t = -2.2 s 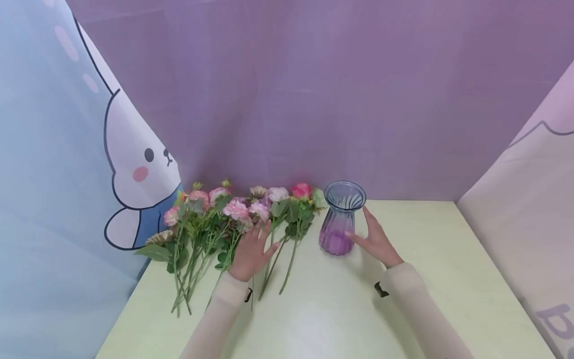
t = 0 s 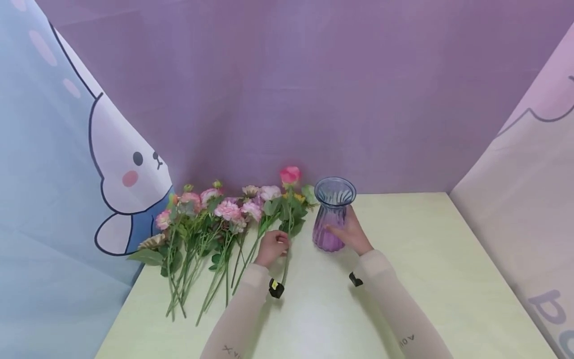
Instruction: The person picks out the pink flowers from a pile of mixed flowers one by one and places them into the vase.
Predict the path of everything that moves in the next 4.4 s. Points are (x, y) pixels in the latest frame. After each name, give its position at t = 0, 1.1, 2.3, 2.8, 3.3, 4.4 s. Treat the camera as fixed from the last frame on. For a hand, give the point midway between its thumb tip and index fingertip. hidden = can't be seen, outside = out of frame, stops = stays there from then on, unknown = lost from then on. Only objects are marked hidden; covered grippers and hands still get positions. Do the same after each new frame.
deep pink rose: (290, 209) (295, 138) (321, 103) (339, 126) (354, 145) (363, 164)
left hand: (287, 242) (302, 185) (326, 153) (333, 167) (341, 182) (336, 198)

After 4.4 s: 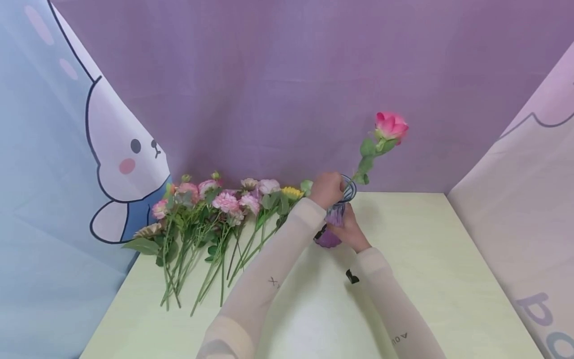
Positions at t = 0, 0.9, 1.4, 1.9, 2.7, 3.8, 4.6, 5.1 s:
deep pink rose: (367, 162) (356, 168) (352, 177) stops
pale pink rose: (262, 217) (262, 217) (262, 217) (262, 217) (262, 217) (263, 219) (267, 215) (273, 202)
left hand: (337, 195) (339, 188) (317, 176) (281, 191) (259, 240) (266, 244) (268, 237) (272, 227)

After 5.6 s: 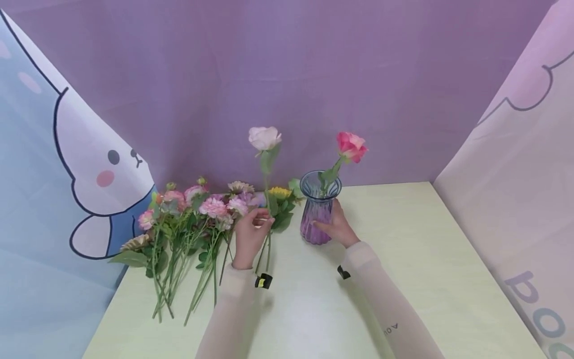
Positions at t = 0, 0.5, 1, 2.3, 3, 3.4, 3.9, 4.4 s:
pale pink rose: (267, 189) (278, 174) (290, 152) (296, 103) (301, 100) (300, 113) (305, 126) (315, 138)
left hand: (269, 216) (281, 203) (292, 187) (303, 149) (308, 143) (308, 149) (313, 160) (319, 172)

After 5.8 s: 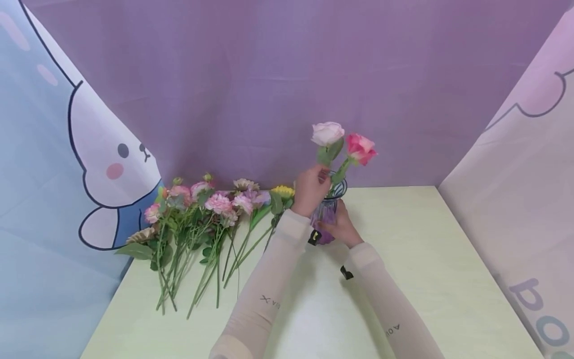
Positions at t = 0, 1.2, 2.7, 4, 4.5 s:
left hand: (327, 174) (299, 177) (249, 226) (214, 262) (205, 264)

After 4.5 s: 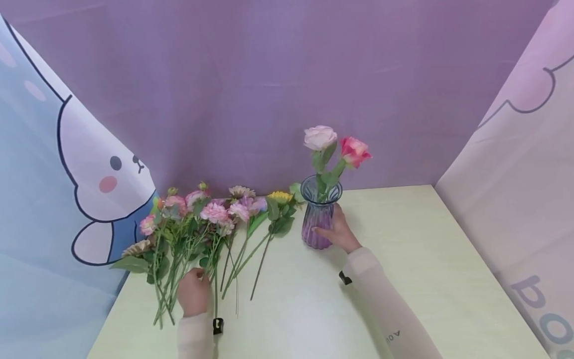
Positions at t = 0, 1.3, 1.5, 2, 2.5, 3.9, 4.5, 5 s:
pink double-bloom peony stem with bud: (215, 245) (215, 246) (214, 245) (221, 241) (231, 231) (245, 206) (264, 183) (274, 161)
left hand: (203, 274) (208, 280) (209, 280) (215, 273) (223, 264) (243, 236) (260, 211) (272, 191)

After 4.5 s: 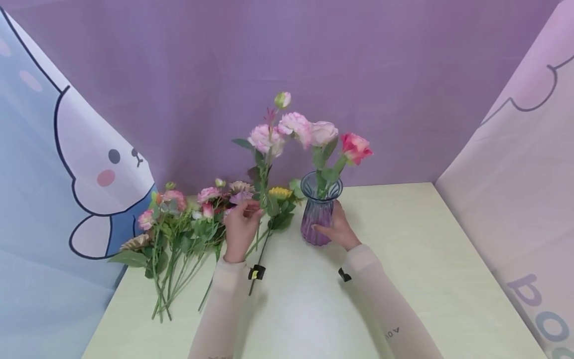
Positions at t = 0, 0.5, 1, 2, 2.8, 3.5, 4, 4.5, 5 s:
pink double-bloom peony stem with bud: (264, 179) (274, 156) (281, 132) (293, 110) (318, 129) (335, 144) (340, 150) (346, 162) (351, 172)
left hand: (260, 207) (271, 188) (283, 171) (301, 153) (313, 165) (320, 175) (319, 179) (326, 185) (328, 191)

